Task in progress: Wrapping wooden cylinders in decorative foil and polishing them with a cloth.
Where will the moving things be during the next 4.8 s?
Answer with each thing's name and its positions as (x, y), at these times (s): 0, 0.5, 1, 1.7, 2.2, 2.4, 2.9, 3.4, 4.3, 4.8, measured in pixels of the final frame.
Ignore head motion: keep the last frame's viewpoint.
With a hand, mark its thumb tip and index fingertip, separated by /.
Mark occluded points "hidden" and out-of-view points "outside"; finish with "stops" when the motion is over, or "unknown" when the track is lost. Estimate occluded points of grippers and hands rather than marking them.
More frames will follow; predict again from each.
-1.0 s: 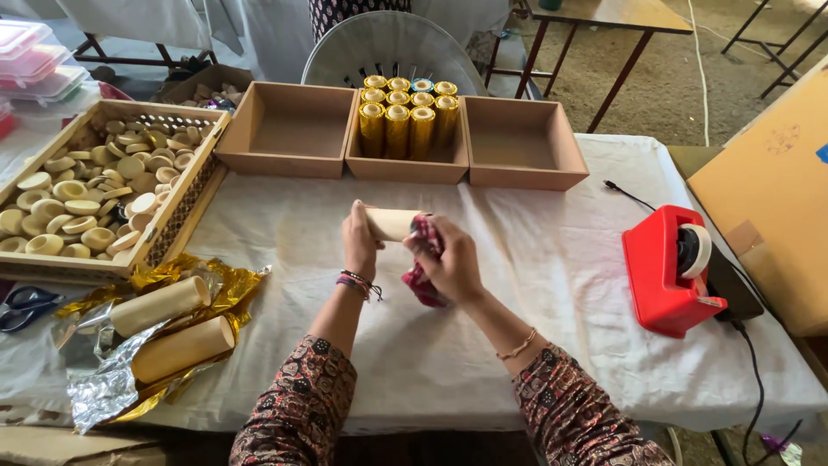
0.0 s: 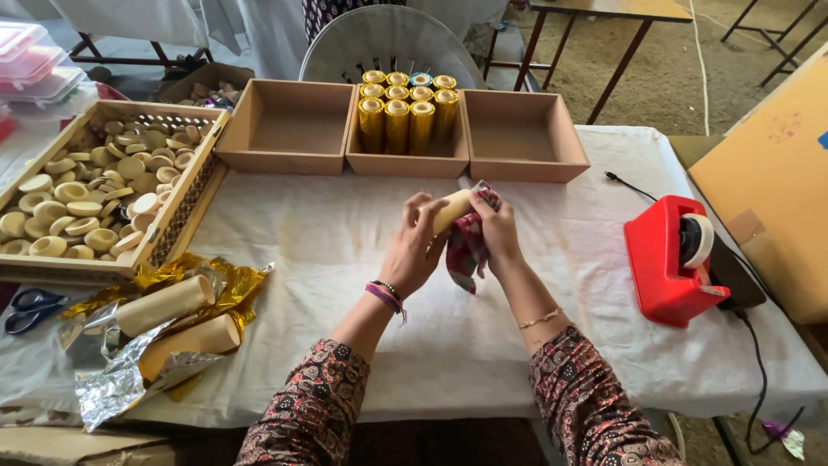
pale wooden cylinder: (449, 211) (431, 204) (408, 213) (414, 211) (411, 213) (440, 210) (407, 194) (425, 205) (402, 205) (424, 211)
red patterned cloth: (466, 249) (454, 249) (427, 253) (439, 254) (432, 252) (460, 242) (420, 213) (444, 262) (421, 258) (444, 263)
left hand: (444, 228)/(434, 197) (421, 210)/(409, 191) (383, 200)/(393, 212) (385, 197)/(394, 200) (387, 198)/(395, 211) (430, 214)/(427, 217) (416, 194)/(408, 175) (432, 195)/(412, 185) (401, 181)/(400, 188) (434, 196)/(422, 198)
right hand: (473, 191)/(467, 196) (450, 201)/(454, 195) (431, 212)/(434, 209) (427, 214)/(439, 209) (431, 210)/(433, 211) (457, 193)/(456, 199) (412, 222)/(418, 192) (445, 197)/(430, 194) (414, 227)/(419, 193) (451, 202)/(427, 206)

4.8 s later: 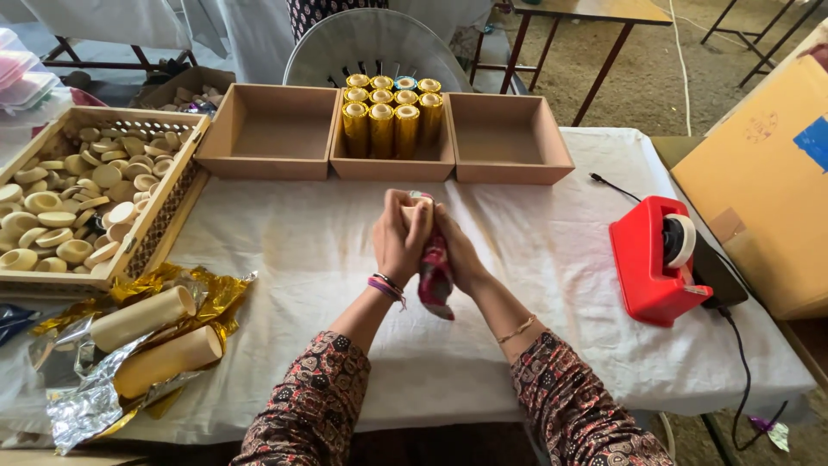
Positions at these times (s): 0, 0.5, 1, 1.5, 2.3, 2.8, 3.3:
pale wooden cylinder: (414, 217) (395, 211) (387, 210) (420, 213) (460, 218) (422, 206) (451, 204)
red patterned cloth: (435, 269) (424, 276) (418, 267) (432, 284) (476, 251) (443, 250) (461, 240)
left hand: (424, 202)/(411, 204) (388, 186)/(388, 197) (363, 186)/(373, 192) (445, 218)/(410, 194) (469, 230)/(462, 193) (391, 190)/(408, 194) (453, 222)/(446, 200)
right hand: (441, 208)/(417, 212) (409, 230)/(405, 195) (394, 248)/(408, 202) (438, 218)/(420, 233) (482, 182)/(476, 198) (444, 206)/(447, 209) (479, 188)/(470, 195)

